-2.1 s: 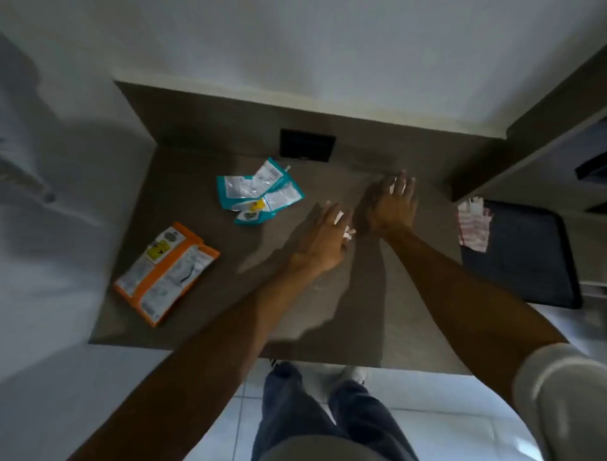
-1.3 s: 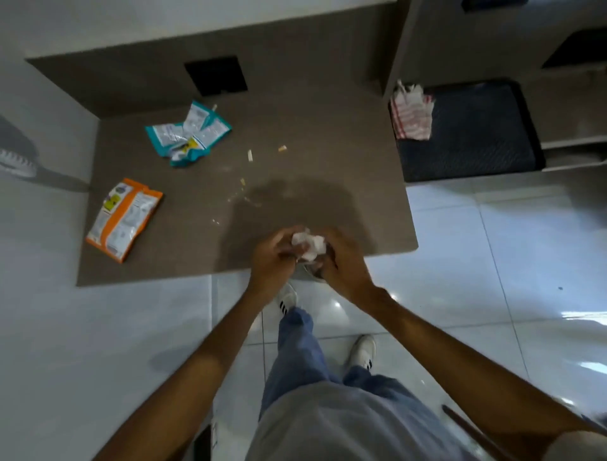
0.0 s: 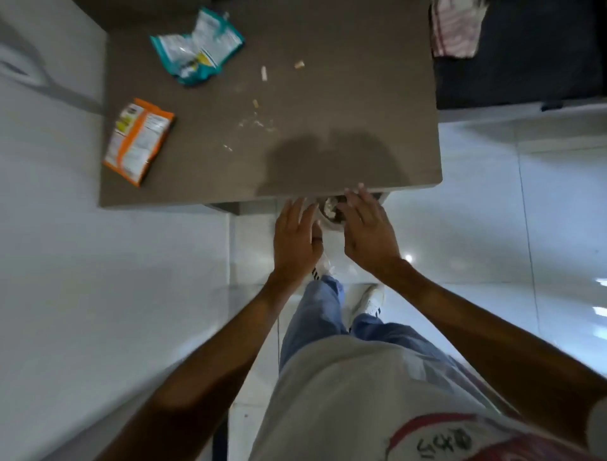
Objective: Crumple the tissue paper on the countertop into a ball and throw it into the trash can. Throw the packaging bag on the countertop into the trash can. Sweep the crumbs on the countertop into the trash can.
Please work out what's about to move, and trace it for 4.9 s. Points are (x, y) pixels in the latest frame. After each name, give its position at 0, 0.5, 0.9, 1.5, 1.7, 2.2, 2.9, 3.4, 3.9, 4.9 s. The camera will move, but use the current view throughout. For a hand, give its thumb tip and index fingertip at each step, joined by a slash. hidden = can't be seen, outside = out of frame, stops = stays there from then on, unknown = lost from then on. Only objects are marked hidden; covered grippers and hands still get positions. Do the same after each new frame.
orange snack bag: (138, 141) (138, 141) (135, 140) (188, 164) (278, 229) (336, 185) (320, 207) stops
teal snack bag: (197, 49) (197, 49) (201, 45) (215, 177) (285, 247) (345, 190) hidden hidden hidden hidden
small white stick scrap: (264, 73) (264, 73) (264, 73) (264, 73) (264, 73) (264, 73) (264, 73) (264, 73) (264, 73) (272, 82)
left hand: (313, 226)/(313, 207) (233, 132)/(206, 105) (175, 141)/(142, 131) (212, 213)/(212, 198) (274, 261)/(276, 251) (336, 203)/(335, 196) (290, 238)/(282, 215) (248, 108)/(258, 89) (240, 109)/(251, 109) (209, 14)/(217, 23)
right hand: (350, 223)/(343, 203) (269, 108)/(265, 75) (196, 79)/(186, 57) (230, 204)/(216, 188) (295, 260)/(287, 242) (340, 200)/(340, 195) (321, 232)/(320, 205) (299, 70)/(295, 64) (289, 59)/(292, 65) (278, 88)/(273, 82)

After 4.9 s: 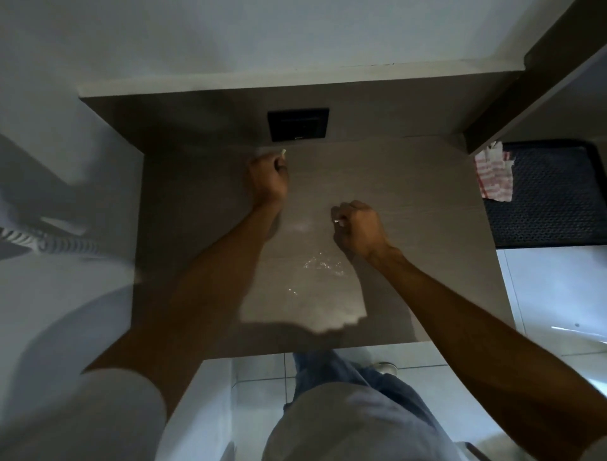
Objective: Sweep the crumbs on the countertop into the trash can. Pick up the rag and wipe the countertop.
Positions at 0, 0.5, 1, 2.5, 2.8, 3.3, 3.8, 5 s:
red and white checked rag: (494, 172) (494, 172) (494, 172) (494, 172) (485, 157) (482, 208) (460, 277) (460, 277)
round metal trash can: (383, 337) (383, 337) (383, 337) (383, 337) (383, 337) (383, 337) (383, 337) (348, 370)
small white stick scrap: (337, 221) (375, 241) (396, 332) hidden hidden hidden hidden hidden
left hand: (277, 159)/(281, 164) (281, 155)/(280, 150) (366, 330)/(374, 321) (452, 262)/(440, 228) (459, 220)/(443, 193) (443, 272)/(424, 243) (397, 397)/(383, 368) (352, 395)/(342, 384)
right hand: (346, 231)/(341, 225) (389, 249)/(380, 242) (410, 346)/(399, 340) (520, 229)/(526, 209) (485, 173)/(499, 152) (492, 237)/(504, 201) (415, 389)/(408, 359) (448, 318)/(440, 293)

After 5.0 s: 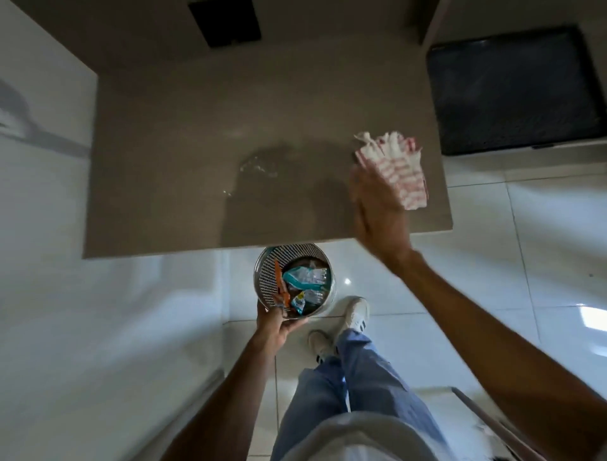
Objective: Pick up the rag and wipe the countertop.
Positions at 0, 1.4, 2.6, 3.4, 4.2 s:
red and white checked rag: (395, 169) (234, 170) (228, 283) (369, 179) hidden
round metal trash can: (293, 279) (235, 275) (248, 299) (327, 284) (346, 259)
left hand: (293, 299)/(288, 293) (241, 293)/(232, 282) (252, 324)/(236, 303) (320, 312)/(311, 294) (333, 271)/(328, 260)
right hand: (356, 196)/(350, 172) (199, 171)/(226, 144) (247, 294)/(205, 277) (389, 179)/(391, 168) (363, 272)/(368, 268)

